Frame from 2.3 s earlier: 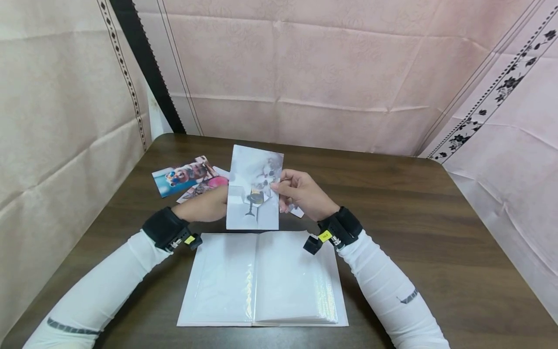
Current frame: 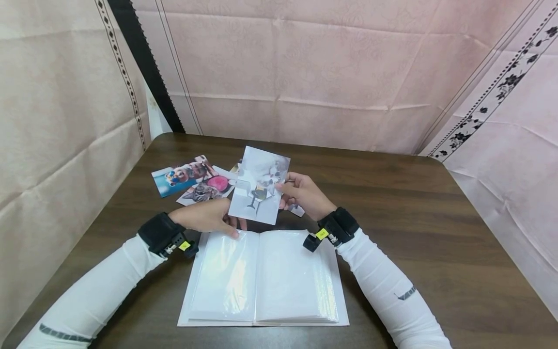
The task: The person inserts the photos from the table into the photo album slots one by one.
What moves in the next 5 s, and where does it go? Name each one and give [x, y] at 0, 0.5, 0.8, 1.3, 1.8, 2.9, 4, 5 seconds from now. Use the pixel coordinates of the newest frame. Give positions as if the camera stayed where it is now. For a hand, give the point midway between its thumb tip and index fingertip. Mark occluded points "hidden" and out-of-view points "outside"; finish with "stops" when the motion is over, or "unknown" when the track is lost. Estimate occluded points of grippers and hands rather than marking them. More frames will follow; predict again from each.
left hand: [243, 226] [247, 226] [247, 225] [241, 233] [223, 233] [229, 234] [235, 235] [235, 233]

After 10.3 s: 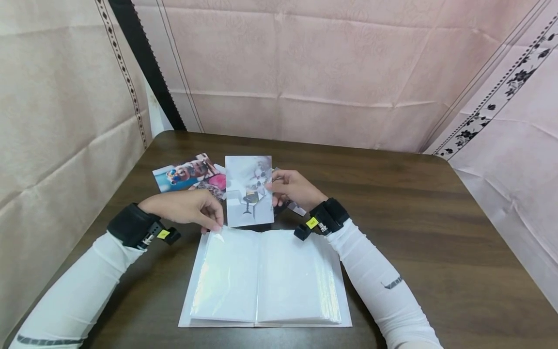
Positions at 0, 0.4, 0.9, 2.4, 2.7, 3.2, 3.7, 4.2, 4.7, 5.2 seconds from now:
pale photo of a chair: [249, 190] [247, 192] [243, 195] [240, 205] [239, 205] [239, 206] [240, 207] [249, 184] [245, 180] [247, 196]
left hand: [218, 229] [219, 227] [221, 226] [220, 227] [220, 227] [220, 227] [220, 228] [220, 228] [224, 195] [221, 175]
right hand: [265, 186] [263, 187] [260, 190] [255, 201] [255, 189] [254, 181] [255, 183] [270, 171] [266, 180] [264, 182]

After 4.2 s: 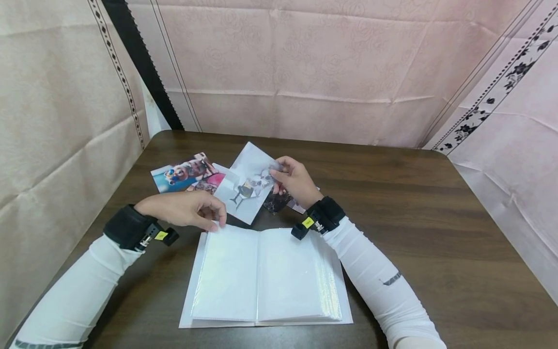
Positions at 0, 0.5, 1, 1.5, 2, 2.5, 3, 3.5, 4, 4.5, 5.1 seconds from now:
pale photo of a chair: [248, 183] [243, 180] [246, 195] [245, 197] [257, 182] [256, 183] [255, 184] [259, 182] [258, 182] [248, 187] [243, 191]
left hand: [219, 228] [222, 194] [219, 175] [218, 174] [230, 229] [224, 233] [226, 233] [233, 228] [230, 229] [217, 230] [216, 226]
right hand: [268, 170] [264, 179] [262, 181] [260, 190] [271, 177] [270, 177] [268, 178] [270, 177] [270, 178] [262, 181] [258, 185]

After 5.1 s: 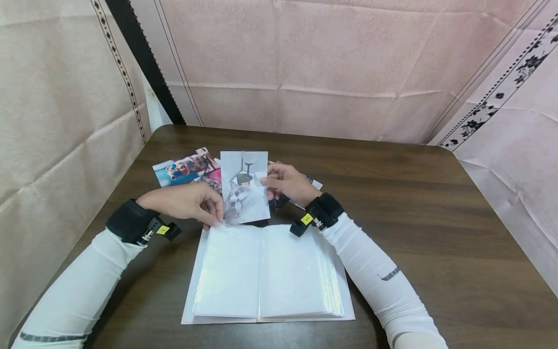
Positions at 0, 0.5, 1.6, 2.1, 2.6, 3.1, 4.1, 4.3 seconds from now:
pale photo of a chair: [245, 187] [243, 189] [240, 197] [239, 200] [238, 205] [237, 211] [235, 225] [234, 229]
left hand: [218, 222] [218, 220] [218, 221] [218, 223] [227, 203] [224, 199] [225, 205] [225, 207]
right hand: [260, 181] [259, 184] [257, 189] [253, 176] [254, 180] [253, 185] [250, 198] [250, 200]

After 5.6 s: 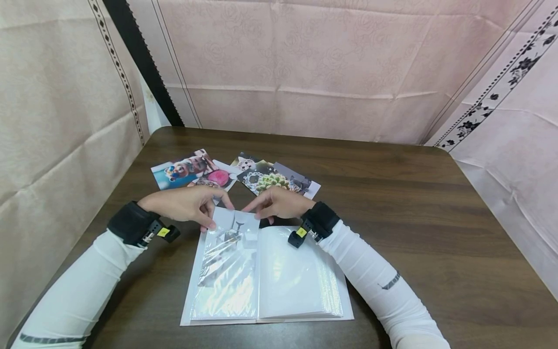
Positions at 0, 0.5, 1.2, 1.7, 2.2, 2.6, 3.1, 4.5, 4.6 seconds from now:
pale photo of a chair: [229, 248] [228, 255] [227, 265] [226, 271] stops
cactus photo: [269, 182] [269, 182] [269, 182] [269, 182] [269, 182] [269, 182] [271, 184] [263, 175] [262, 174]
left hand: [222, 218] [222, 222] [222, 225] [221, 227] [219, 231] [233, 204] [246, 172] [237, 168] [237, 167]
right hand: [248, 215] [247, 221] [250, 228] [251, 229] [268, 231] [284, 232] stops

